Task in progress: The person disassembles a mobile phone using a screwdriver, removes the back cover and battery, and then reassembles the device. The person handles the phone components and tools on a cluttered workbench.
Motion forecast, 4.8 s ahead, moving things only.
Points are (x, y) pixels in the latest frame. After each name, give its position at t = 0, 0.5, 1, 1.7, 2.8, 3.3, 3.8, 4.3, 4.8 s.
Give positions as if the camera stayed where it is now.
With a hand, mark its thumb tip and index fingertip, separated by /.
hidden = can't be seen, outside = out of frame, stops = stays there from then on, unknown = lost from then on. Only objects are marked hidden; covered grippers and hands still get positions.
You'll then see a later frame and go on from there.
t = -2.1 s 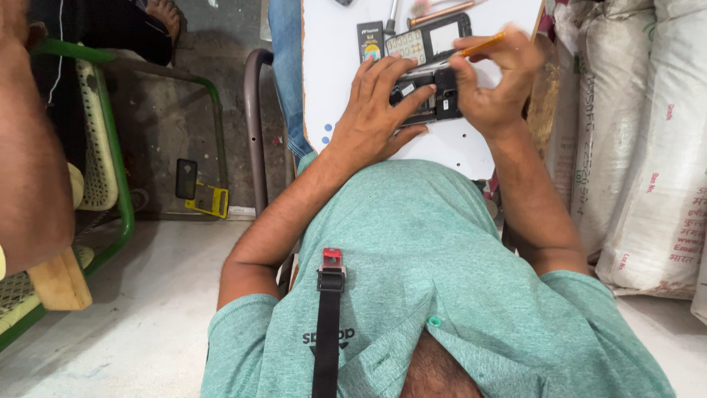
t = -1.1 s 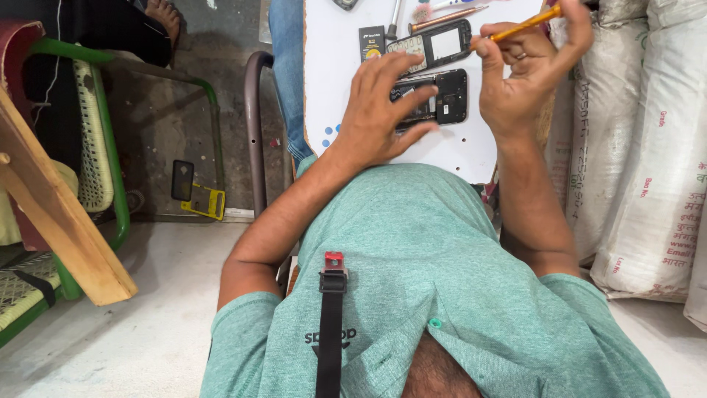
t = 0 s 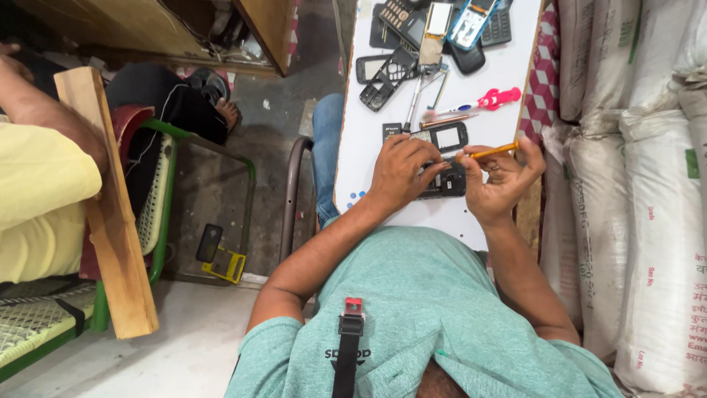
orange precision screwdriver: (487, 151) (478, 159) (477, 161) (471, 166) (483, 162) (488, 160) (488, 160) (493, 163) (498, 164)
right hand: (468, 154)/(521, 136) (457, 163)/(502, 151) (456, 166)/(502, 154) (452, 169)/(491, 161) (463, 165)/(509, 152) (467, 163)/(519, 151) (467, 165)/(518, 152) (470, 166)/(524, 154) (473, 167)/(531, 156)

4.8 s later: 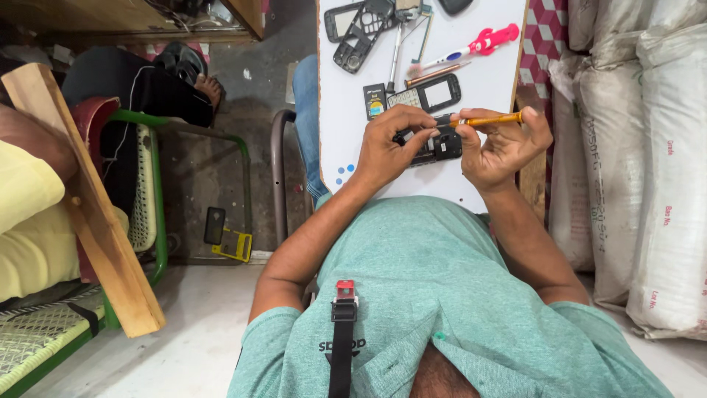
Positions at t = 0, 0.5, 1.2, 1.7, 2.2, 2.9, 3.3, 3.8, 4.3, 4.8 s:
orange precision screwdriver: (488, 121) (481, 127) (484, 134) (488, 130) (489, 132) (507, 130) (493, 139) (480, 132) (464, 142) (459, 148)
black smartphone without back cover: (429, 146) (429, 146) (421, 140) (415, 140) stops
left hand: (435, 133)/(432, 124) (434, 134)/(434, 126) (426, 171)/(430, 136) (425, 167)/(435, 153) (417, 164)/(430, 155) (427, 167)/(426, 120) (420, 166)/(416, 118) (416, 171)/(407, 119) stops
right hand: (462, 126)/(524, 108) (458, 132)/(517, 119) (461, 139)/(508, 126) (464, 133)/(515, 121) (468, 135)/(518, 122) (484, 133)/(541, 121) (470, 142)/(525, 130) (459, 136)/(504, 124) (445, 147)/(485, 135) (440, 154)/(475, 143)

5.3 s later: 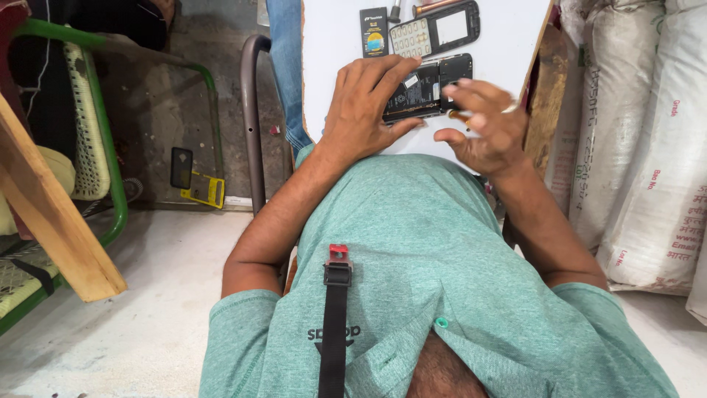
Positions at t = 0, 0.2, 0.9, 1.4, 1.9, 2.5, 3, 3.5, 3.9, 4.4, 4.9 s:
orange precision screwdriver: (462, 116) (478, 103) (469, 121) (466, 110) (469, 117) (464, 108) (507, 85) (579, 60) (535, 80) (477, 84) (466, 81)
black smartphone without back cover: (421, 90) (424, 90) (416, 101) (415, 101) (418, 102) (412, 103) (419, 105) (420, 104) (427, 95) (439, 79) (425, 66)
left hand: (421, 130)/(415, 61) (418, 127)/(413, 61) (414, 135)/(413, 72) (415, 136)/(409, 70) (418, 137)/(411, 72) (413, 136)/(405, 70) (415, 143)/(414, 73) (416, 136)/(415, 72) (422, 133)/(395, 38) (413, 120)/(403, 13) (384, 81)/(421, 60)
right hand: (437, 128)/(480, 109) (438, 118)/(483, 95) (437, 125)/(477, 104) (439, 120)/(474, 97) (443, 122)/(477, 102) (441, 116)/(461, 98) (484, 89)/(539, 69) (567, 63)/(636, 19) (520, 88)/(526, 66) (443, 97)/(448, 70) (435, 89)/(443, 72)

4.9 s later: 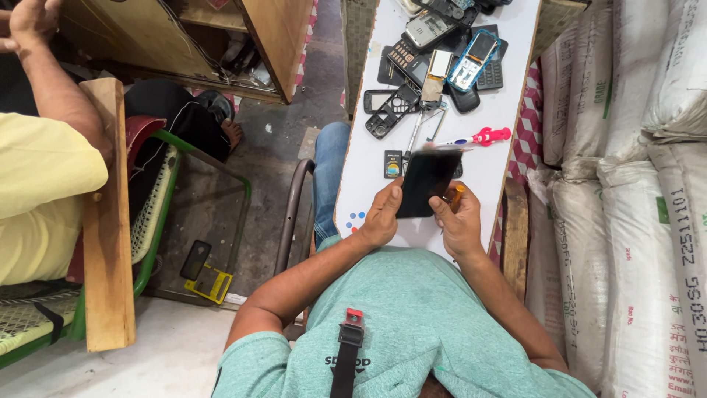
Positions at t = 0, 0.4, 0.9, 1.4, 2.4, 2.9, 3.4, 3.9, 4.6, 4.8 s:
orange precision screwdriver: (455, 198) (469, 214) (466, 229) (456, 249) (450, 211) stops
black smartphone without back cover: (426, 184) (428, 198) (423, 206) (423, 220) (426, 225) (427, 231) stops
left hand: (397, 189)/(424, 179) (401, 202)/(427, 185) (395, 201)/(391, 165) (403, 218)/(403, 204) (414, 223)/(409, 217) (411, 224)/(405, 219) stops
right hand: (433, 200)/(439, 190) (438, 212)/(443, 207) (437, 222)/(447, 211) (436, 237)/(443, 227) (431, 218)/(429, 216) (428, 222)/(426, 221) stops

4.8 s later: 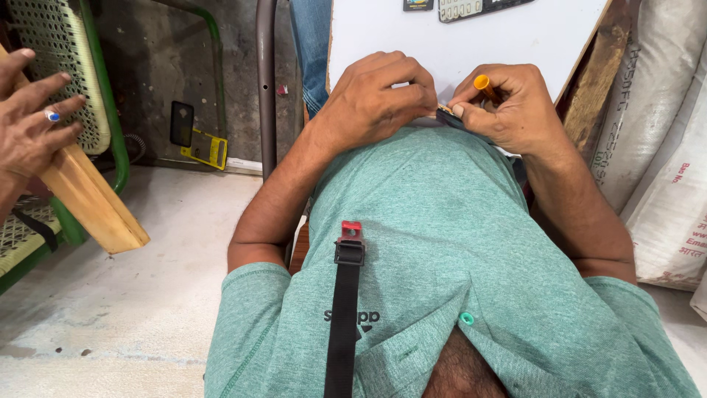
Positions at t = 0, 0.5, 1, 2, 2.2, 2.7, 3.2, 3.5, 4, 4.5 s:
orange precision screwdriver: (487, 90) (488, 89) (493, 78) (500, 77) (500, 76) (503, 69) (510, 64) (501, 76) stops
black smartphone without back cover: (451, 119) (453, 120) (456, 118) (455, 115) (456, 115) (454, 111) (456, 101) (457, 111) stops
left hand: (435, 116)/(426, 109) (436, 114)/(427, 107) (436, 103)/(432, 92) (447, 97)/(433, 81) (446, 96)/(433, 82) (445, 84)/(430, 71) (460, 78)/(441, 61) (451, 80)/(453, 63) (449, 72)/(450, 57) (444, 63)/(447, 53)
right hand: (461, 107)/(455, 108) (461, 106)/(456, 108) (461, 96)/(461, 99) (464, 91)/(465, 92) (465, 91)/(466, 91) (469, 82)/(469, 84) (475, 73)/(474, 76) (467, 80)/(470, 86) stops

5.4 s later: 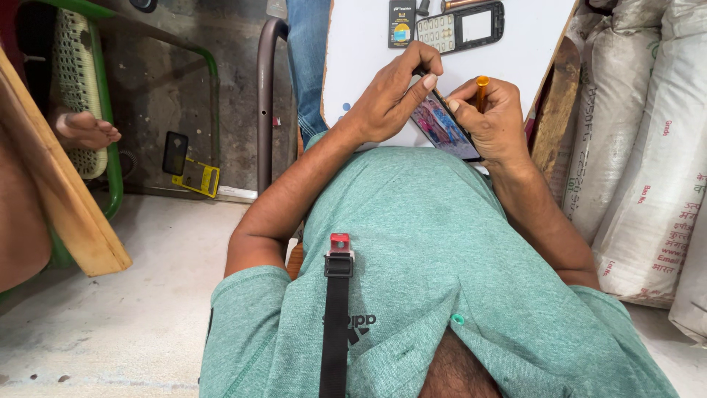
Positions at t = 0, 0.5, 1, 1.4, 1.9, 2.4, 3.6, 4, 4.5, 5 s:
orange precision screwdriver: (482, 92) (482, 91) (481, 91) (480, 91) (481, 93) (482, 92) (484, 93) (478, 122) (475, 134) (469, 142)
left hand: (433, 79)/(437, 75) (433, 78)/(438, 75) (431, 77)/(437, 75) (432, 78)/(436, 75) (434, 80)/(437, 75) (433, 82)/(436, 75) (433, 82)/(436, 74) (430, 86)/(433, 81) (437, 115)/(437, 104) (429, 109)/(434, 107)
right hand: (452, 101)/(450, 102) (451, 100)/(452, 102) (449, 102)/(451, 103) (449, 101)/(450, 104) (451, 103)/(449, 104) (450, 101)/(450, 103) (452, 100)/(452, 102) (447, 139)/(459, 113) (449, 136)/(461, 121) (447, 138)/(457, 126)

